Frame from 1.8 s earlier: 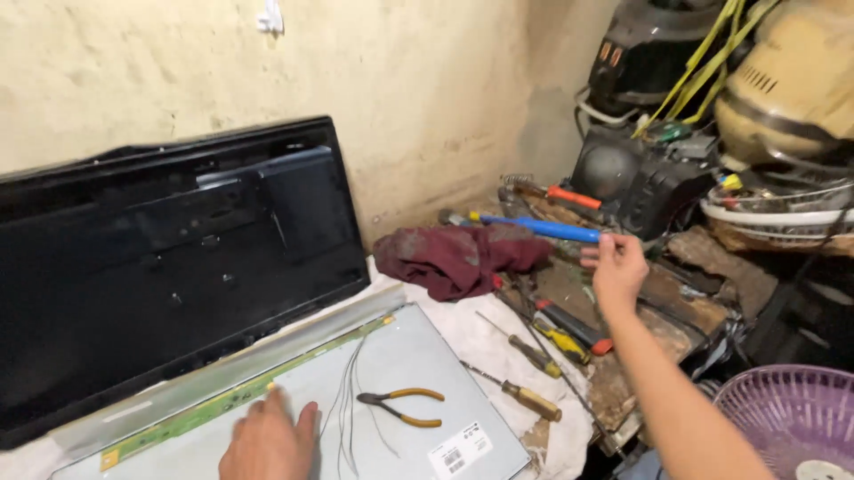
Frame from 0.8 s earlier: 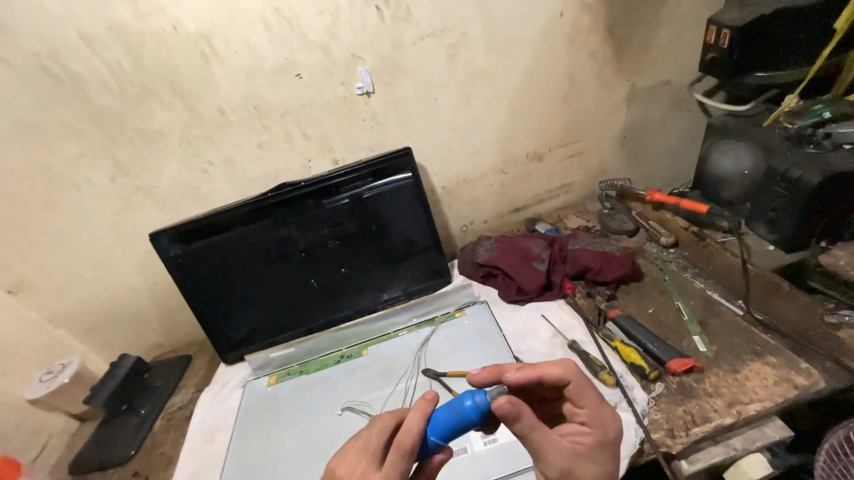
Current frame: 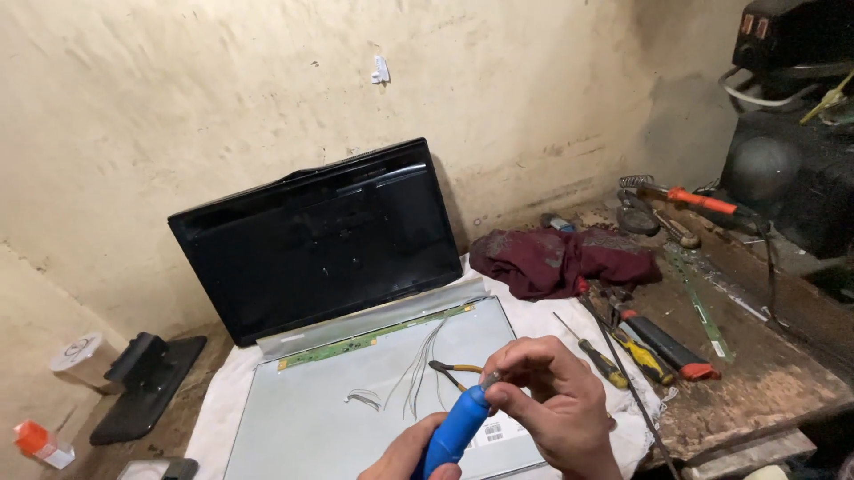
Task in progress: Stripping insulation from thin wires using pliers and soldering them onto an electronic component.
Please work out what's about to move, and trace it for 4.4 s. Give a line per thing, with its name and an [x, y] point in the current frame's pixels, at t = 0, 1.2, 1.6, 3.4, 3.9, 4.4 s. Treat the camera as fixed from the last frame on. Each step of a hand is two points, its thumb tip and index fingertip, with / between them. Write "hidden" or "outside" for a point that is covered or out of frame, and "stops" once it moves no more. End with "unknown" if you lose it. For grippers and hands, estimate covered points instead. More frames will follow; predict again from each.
blue desoldering pump: [451, 435] [421, 446] [426, 459] outside outside [378, 430]
left hand: [465, 451]/[453, 419] [440, 471]/[415, 414] outside/[416, 429] outside/[431, 476] unknown
right hand: [489, 390]/[501, 366] [458, 402]/[474, 379] [458, 415]/[482, 397] [496, 381]/[451, 361] [422, 474]/[416, 466] [451, 420]/[438, 355]

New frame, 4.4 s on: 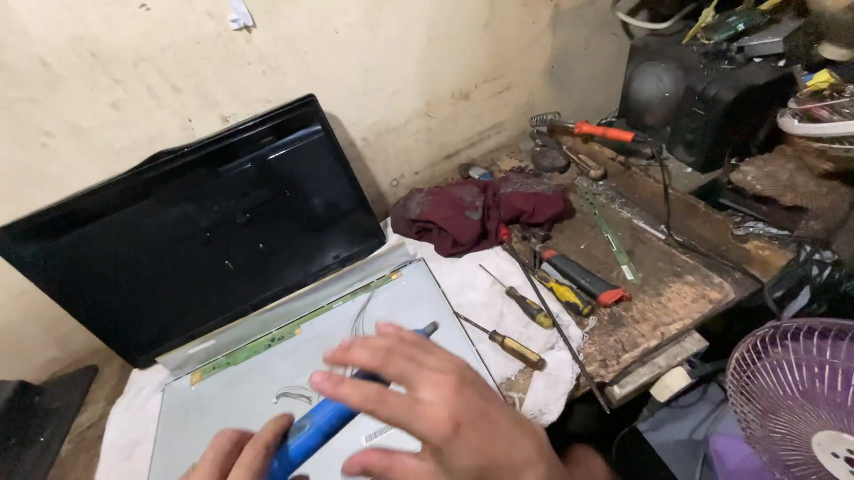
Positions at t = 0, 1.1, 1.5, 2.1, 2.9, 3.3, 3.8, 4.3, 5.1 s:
blue desoldering pump: [318, 424] [464, 264] stops
yellow-handled cutting pliers: [365, 363] [365, 363] [354, 354] [217, 352] [235, 341] [251, 337] [378, 252] [265, 315] [274, 313]
small bundle of short gray wires: [294, 396] [293, 400] [290, 348] [287, 339] [292, 355] [304, 355] [308, 354] [307, 341] [327, 330]
left hand: [313, 463]/[294, 398] [285, 410]/[292, 387] [293, 350]/[296, 347] [278, 328]/[282, 325] [278, 330]/[286, 331] [289, 332]/[296, 333] [296, 340]/[303, 342] [265, 330]/[274, 332] [320, 334]/[324, 338]
right hand: [350, 440]/[325, 366] [403, 358]/[406, 338] [394, 360]/[400, 355] [304, 342]/[310, 341] [314, 346]/[314, 343] [322, 342]/[330, 345] [443, 244]/[429, 263] [329, 325]/[328, 322] [331, 326]/[333, 328]

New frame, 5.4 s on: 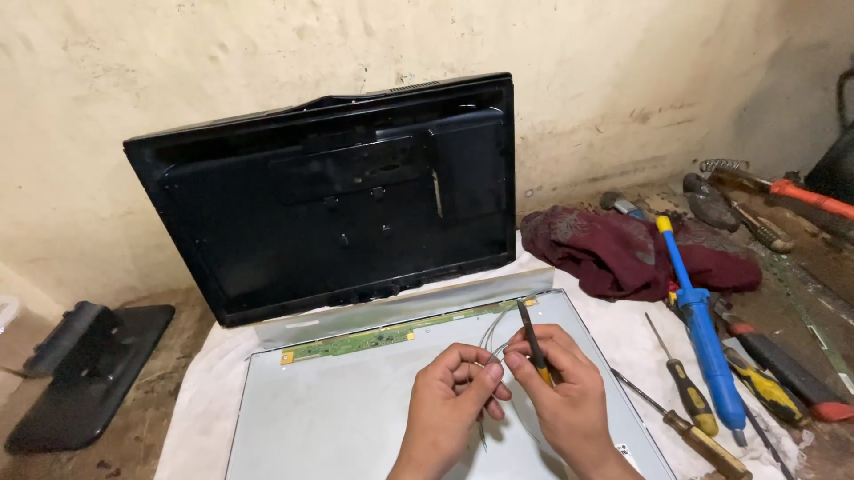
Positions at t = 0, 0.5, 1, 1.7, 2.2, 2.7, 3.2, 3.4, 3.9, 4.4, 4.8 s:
yellow-handled cutting pliers: [534, 343] [584, 315] [483, 366] [514, 347] [535, 327] [495, 355] [497, 355] [497, 356] [531, 335] [503, 353] [495, 360]
small bundle of short gray wires: [491, 360] [426, 341] [436, 355] [449, 382] [435, 340] [440, 337] [449, 335] [458, 347] [450, 344] [442, 343] [442, 345]
left hand: [499, 368]/[498, 365] [436, 342]/[438, 340] [448, 344]/[450, 344] [461, 359]/[466, 365] [449, 341]/[441, 338] [441, 338]/[446, 340] [451, 342]/[456, 343] [455, 347]/[461, 351] [440, 343]/[448, 344] stops
right hand: [511, 356]/[509, 355] [589, 325]/[559, 319] [480, 382]/[467, 369] [542, 338]/[522, 352] [526, 337]/[509, 335] [493, 365]/[481, 359] [496, 366]/[492, 368] [499, 361]/[498, 375] [533, 342]/[515, 349] [502, 364]/[489, 365] [492, 373]/[483, 365]

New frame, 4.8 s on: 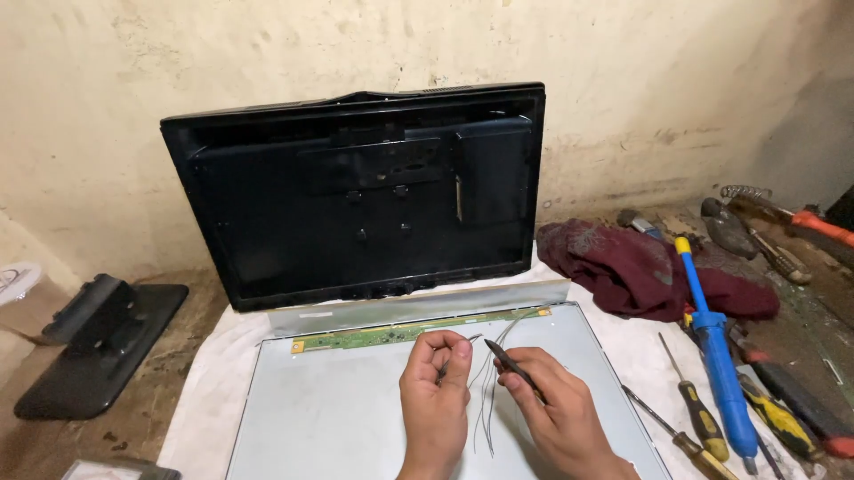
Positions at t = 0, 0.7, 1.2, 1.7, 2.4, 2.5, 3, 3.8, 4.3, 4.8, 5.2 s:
yellow-handled cutting pliers: [514, 367] [513, 367] [510, 367] [558, 338] [524, 368] [518, 368] [516, 371] [578, 341] [522, 379] [517, 377] [518, 373]
small bundle of short gray wires: [460, 347] [474, 350] [470, 347] [478, 360] [465, 351] [474, 355] [476, 361] [475, 364] stops
left hand: [464, 344]/[465, 351] [476, 351]/[478, 358] [471, 348]/[474, 355] [479, 365]/[482, 374] [469, 353]/[473, 362] [474, 356]/[477, 366] [480, 361]/[480, 371] [475, 368]/[480, 372] [476, 368]/[476, 369] stops
right hand: [510, 379]/[500, 370] [510, 378]/[507, 376] [509, 378]/[508, 379] [588, 330]/[565, 350] [519, 376]/[504, 368] [514, 380]/[500, 368] [513, 383]/[507, 384] [580, 350]/[555, 353] [517, 388]/[509, 375] stops

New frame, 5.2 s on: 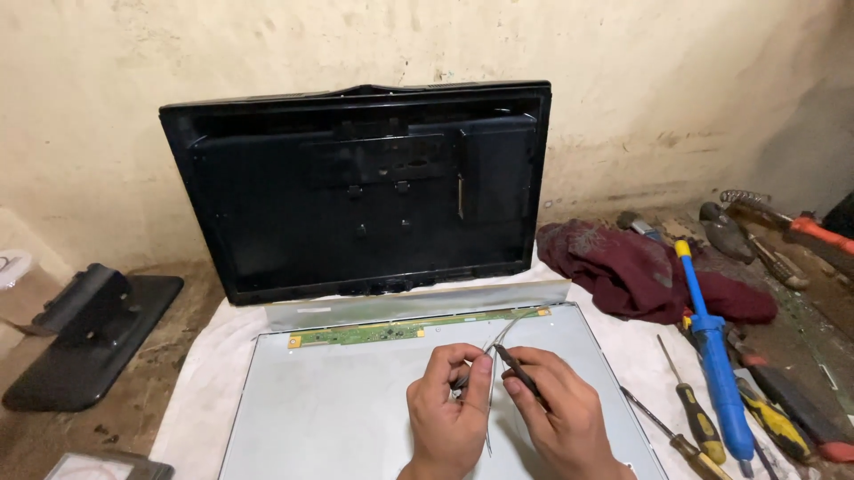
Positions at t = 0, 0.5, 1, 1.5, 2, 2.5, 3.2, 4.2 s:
yellow-handled cutting pliers: [520, 371] [518, 372] [520, 372] [578, 349] [525, 372] [523, 369] stops
small bundle of short gray wires: [474, 364] [473, 370] [469, 373] [464, 352] [461, 351] [469, 354] [473, 356] [474, 359]
left hand: [484, 363]/[480, 362] [485, 364]/[481, 361] [484, 365]/[483, 365] [472, 351]/[475, 354] [474, 348]/[475, 342] [481, 351]/[483, 347] [478, 356]/[480, 357] [481, 361]/[482, 364]
right hand: [513, 382]/[510, 375] [512, 382]/[511, 377] [519, 381]/[519, 386] [576, 354]/[552, 364] [517, 382]/[506, 361] [513, 378]/[506, 358] [514, 380]/[520, 387] [513, 380]/[521, 391]

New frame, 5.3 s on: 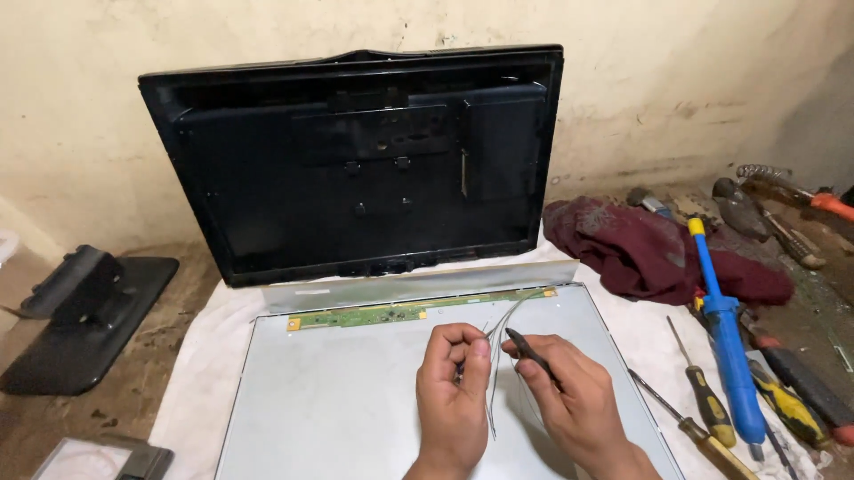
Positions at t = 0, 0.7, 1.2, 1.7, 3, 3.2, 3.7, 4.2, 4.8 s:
yellow-handled cutting pliers: [530, 355] [527, 357] [527, 356] [527, 357] [530, 354] [527, 358] [532, 357] [546, 352] [559, 352]
small bundle of short gray wires: [474, 347] [476, 352] [475, 351] [476, 354] [469, 348] [473, 352] [476, 352] [494, 362] [471, 355]
left hand: [482, 345]/[483, 346] [485, 346]/[486, 347] [483, 346]/[483, 344] [487, 346]/[487, 346] [482, 344]/[483, 342] [485, 345]/[488, 345] [491, 345]/[492, 348] [506, 355]/[507, 362] [481, 350]/[482, 350]
right hand: [525, 365]/[512, 350] [519, 365]/[513, 354] [521, 364]/[512, 355] [521, 365]/[522, 364] [526, 364]/[512, 347] [519, 366]/[511, 350] [525, 364]/[521, 360] [568, 336]/[544, 357] [552, 356]/[533, 346]

